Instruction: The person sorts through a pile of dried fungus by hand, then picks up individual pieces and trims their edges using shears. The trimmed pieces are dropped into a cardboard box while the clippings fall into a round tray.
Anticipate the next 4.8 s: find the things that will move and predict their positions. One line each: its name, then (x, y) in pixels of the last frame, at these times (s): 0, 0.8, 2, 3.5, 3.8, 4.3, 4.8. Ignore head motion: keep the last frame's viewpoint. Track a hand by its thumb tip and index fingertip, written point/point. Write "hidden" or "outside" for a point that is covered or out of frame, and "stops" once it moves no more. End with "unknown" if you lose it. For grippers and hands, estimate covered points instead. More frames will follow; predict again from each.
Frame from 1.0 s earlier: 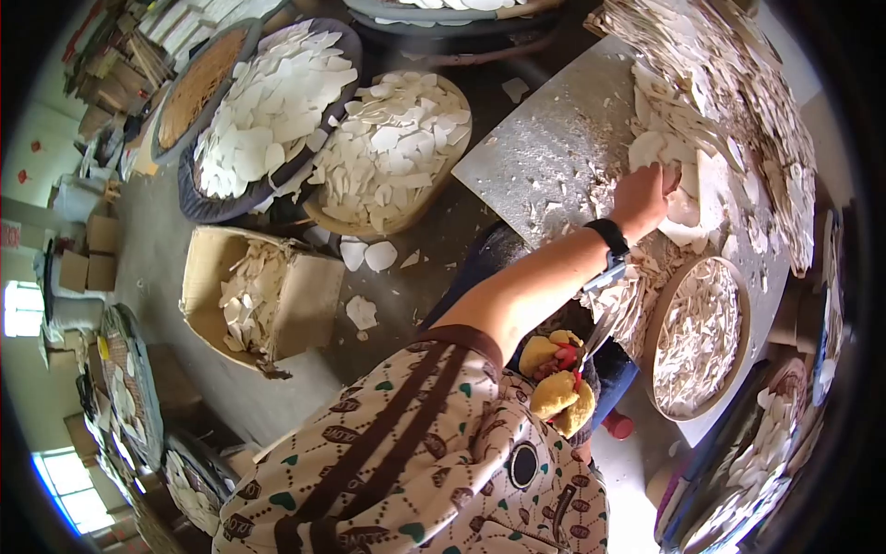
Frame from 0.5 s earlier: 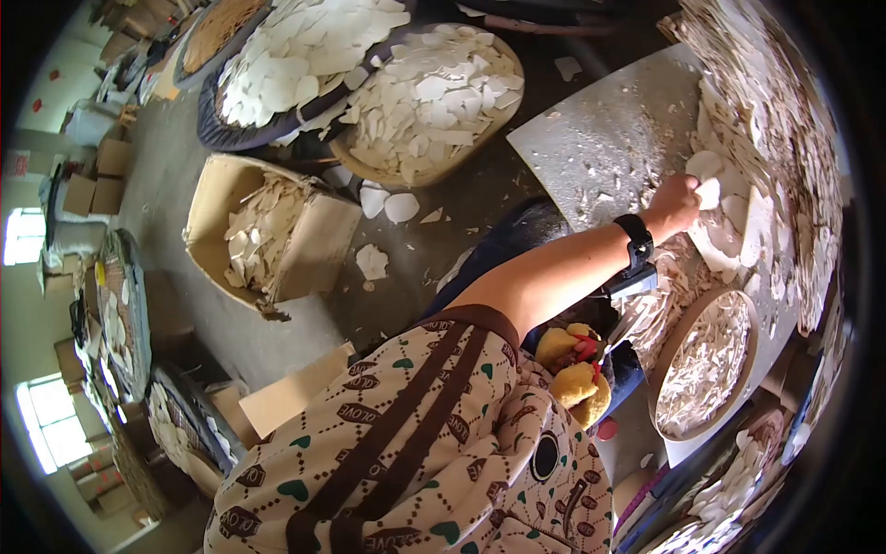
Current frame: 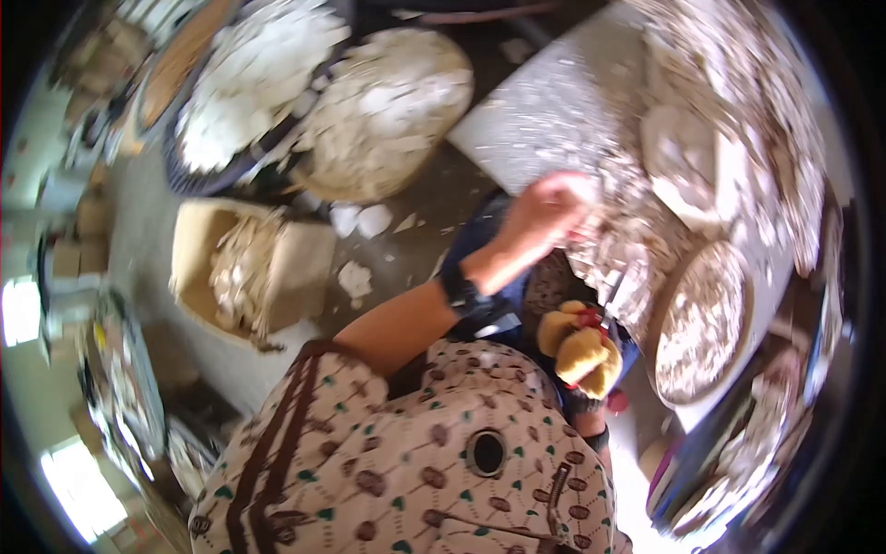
shears with yellow padded red handles: (591, 332) (578, 315) (595, 314) (584, 302) (582, 311) (597, 319) (574, 319)
small white fungus slice: (651, 187) (614, 249) (616, 245) (611, 242) (603, 244) (610, 246) hidden
left hand: (594, 213)/(594, 192) (612, 253)/(612, 223) (617, 247)/(611, 220) (613, 235)/(613, 224) (610, 234)/(611, 228) (613, 231)/(610, 223) (612, 116)/(618, 102)
right hand: (605, 327)/(591, 312) (560, 322)/(569, 303) (575, 326)/(583, 308) (561, 319)/(573, 300) (559, 324)/(567, 311) (597, 325)/(586, 311) (578, 321)/(566, 315)

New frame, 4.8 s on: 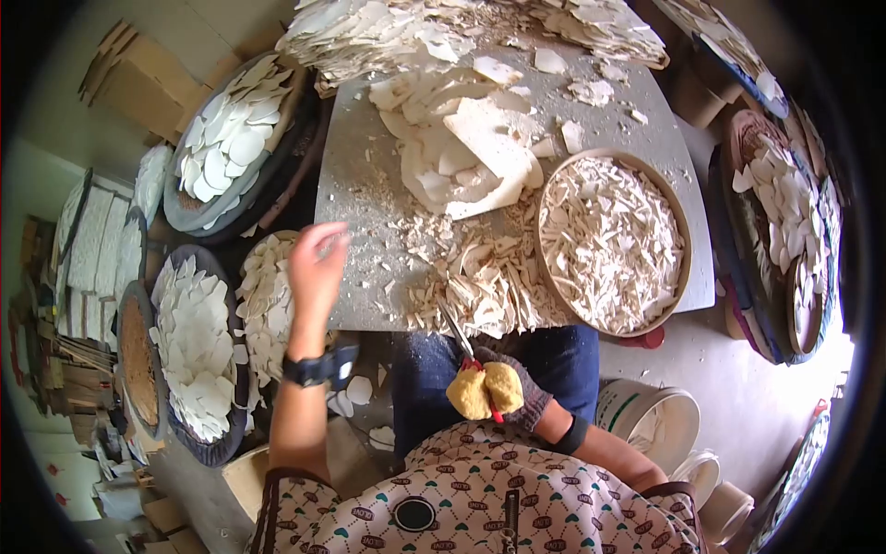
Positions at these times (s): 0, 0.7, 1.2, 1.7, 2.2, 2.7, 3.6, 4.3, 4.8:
shears with yellow padded red handles: (476, 371) (489, 371) (472, 369) (473, 361) (470, 355) (478, 346) (475, 350) (465, 331) (464, 354)
palm-sized white fungus slice: hidden (406, 241) (383, 278) (419, 293) (429, 294) (443, 301) (429, 312) (399, 279) (405, 298)
large flat fungus sheet: hidden (448, 201) (441, 221) stops
left hand: (343, 241)/(339, 226) (402, 259)/(399, 250) (396, 302)/(375, 277) (423, 302)/(397, 268) (432, 303)/(409, 268) (444, 311)/(424, 270) (430, 321)/(426, 278) (388, 287)/(381, 266) (398, 301)/(377, 277)
right hand: (481, 370)/(468, 374) (499, 355)/(487, 364) (481, 356)/(466, 365) (468, 374)/(461, 363) (466, 369)/(458, 359) (482, 350)/(470, 341) (467, 370)/(460, 349) (463, 340)/(450, 336) (465, 362)/(454, 353)

